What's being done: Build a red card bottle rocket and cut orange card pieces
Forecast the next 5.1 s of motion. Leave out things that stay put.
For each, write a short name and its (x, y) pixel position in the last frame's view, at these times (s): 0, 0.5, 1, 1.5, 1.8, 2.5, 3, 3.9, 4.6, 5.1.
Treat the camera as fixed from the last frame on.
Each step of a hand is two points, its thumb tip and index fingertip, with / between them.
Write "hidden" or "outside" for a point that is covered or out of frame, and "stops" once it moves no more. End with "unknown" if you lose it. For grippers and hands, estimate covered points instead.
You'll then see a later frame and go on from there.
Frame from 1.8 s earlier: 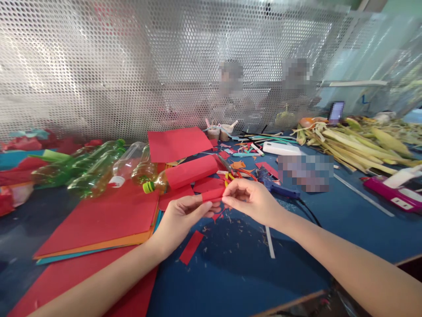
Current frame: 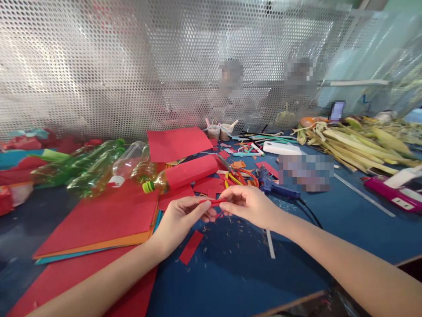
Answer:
blue hot glue gun: (269, 183) (269, 183) (268, 183) (268, 183) (268, 166) (251, 187) (250, 193) (249, 194) (248, 197) (250, 198)
small rolled red card strip: (214, 202) (213, 202) (208, 198) (206, 196) (207, 199) (211, 204) (213, 207) stops
left hand: (213, 203)/(217, 207) (214, 204)/(216, 205) (212, 198)/(210, 202) (208, 196)/(207, 200) (210, 198)/(208, 202) (215, 203)/(213, 203) (216, 207)/(214, 202) (218, 209)/(216, 204) (218, 209)/(218, 206) (217, 208)/(216, 208)
right hand: (220, 207)/(219, 206) (219, 209)/(221, 210) (242, 180)/(239, 183) (279, 190)/(272, 188) (272, 177)/(272, 172) (236, 197)/(255, 212) (237, 203)/(246, 214) (237, 205)/(248, 214) (237, 207)/(243, 211) (239, 209)/(250, 219)

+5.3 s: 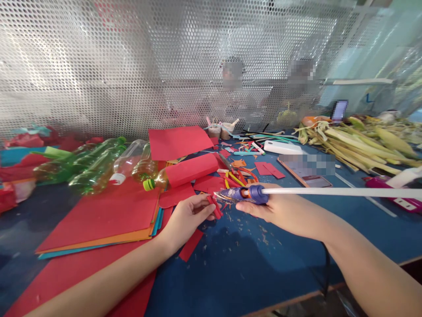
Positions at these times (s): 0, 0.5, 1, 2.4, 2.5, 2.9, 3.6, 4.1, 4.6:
blue hot glue gun: (249, 195) (249, 194) (249, 193) (249, 199) (249, 200) (251, 202) (266, 172) (266, 178) (272, 183)
left hand: (217, 208)/(217, 206) (217, 207)/(215, 200) (217, 206)/(211, 199) (215, 202)/(206, 196) stops
right hand: (238, 206)/(245, 214) (238, 206)/(249, 215) (237, 204)/(247, 213) (239, 212)/(250, 217) (239, 212)/(249, 216) (241, 213)/(251, 217) (266, 184)/(266, 174) (271, 185)/(268, 178) (216, 222)/(222, 210)

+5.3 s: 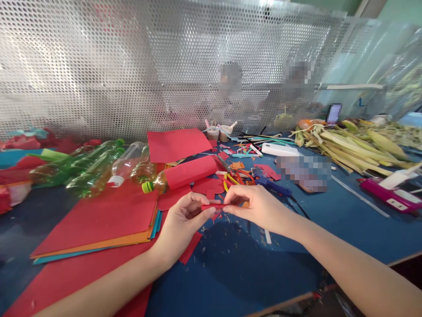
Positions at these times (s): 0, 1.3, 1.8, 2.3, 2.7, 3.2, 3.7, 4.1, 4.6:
left hand: (217, 209)/(208, 207) (213, 215)/(214, 218) (208, 207)/(208, 208) (205, 209)/(209, 212) (208, 215)/(215, 217) (207, 211)/(212, 214) (210, 208)/(215, 204) stops
right hand: (224, 210)/(227, 211) (222, 212)/(221, 212) (225, 203)/(226, 204) (224, 204)/(222, 196) (221, 213)/(221, 212) (227, 208)/(219, 206) (224, 212)/(219, 203) (222, 213)/(217, 207) (224, 206)/(221, 205)

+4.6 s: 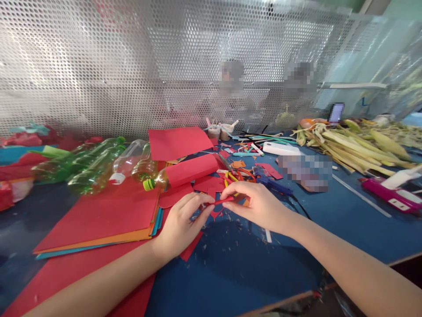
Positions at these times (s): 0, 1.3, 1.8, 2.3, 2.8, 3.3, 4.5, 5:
blue hot glue gun: (271, 184) (271, 184) (271, 184) (271, 184) (271, 184) (263, 178) (245, 188) (243, 192)
small rolled red card strip: (222, 201) hidden hidden (215, 211) stops
small rolled red card strip: hidden hidden hidden (218, 189) (209, 197) (203, 203) (203, 193) (205, 194)
left hand: (209, 205)/(214, 204) (204, 196)/(210, 197) (205, 198)/(209, 199) (212, 205)/(214, 196) (212, 196)/(212, 200) (207, 198)/(205, 206) (206, 191)/(207, 192) (208, 192)/(207, 194)
right hand: (224, 204)/(222, 203) (246, 170)/(238, 170) (235, 189)/(229, 192) (227, 198)/(230, 191) (231, 188)/(232, 189) (266, 178)/(271, 186) (236, 202)/(258, 215) (232, 204)/(257, 215)

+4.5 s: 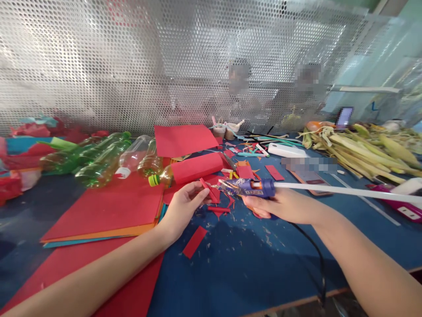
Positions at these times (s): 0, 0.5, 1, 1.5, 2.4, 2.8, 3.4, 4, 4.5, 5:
left hand: (212, 189)/(212, 190) (214, 190)/(212, 192) (215, 191)/(215, 190) (215, 193)/(216, 191) (215, 192)/(215, 189) (217, 194)/(220, 188) (214, 192)/(215, 188) (217, 193)/(218, 188) (218, 195)/(221, 193) (218, 195)/(219, 194)
right hand: (243, 201)/(264, 216) (239, 203)/(264, 216) (241, 203)/(265, 215) (240, 205)/(264, 217) (241, 207)/(237, 204) (241, 204)/(240, 202) stops

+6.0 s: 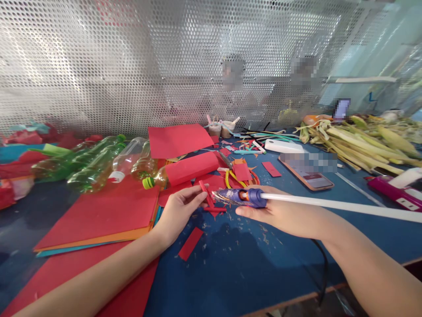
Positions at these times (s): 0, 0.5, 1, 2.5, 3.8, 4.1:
blue hot glue gun: (246, 197) (246, 195) (247, 194) (262, 173) (264, 180) (264, 180)
small rolled red card strip: (206, 194) (208, 195) (208, 195) (209, 195) (215, 202) (215, 203)
left hand: (210, 194)/(211, 189) (212, 195)/(216, 191) (212, 194)/(214, 190) (213, 198)/(208, 196) (215, 206)/(211, 203) (213, 207)/(210, 200)
right hand: (235, 210)/(235, 210) (235, 207)/(239, 208) (236, 206)/(237, 205) (263, 182)/(263, 175) (223, 206)/(219, 204) (224, 205)/(222, 206)

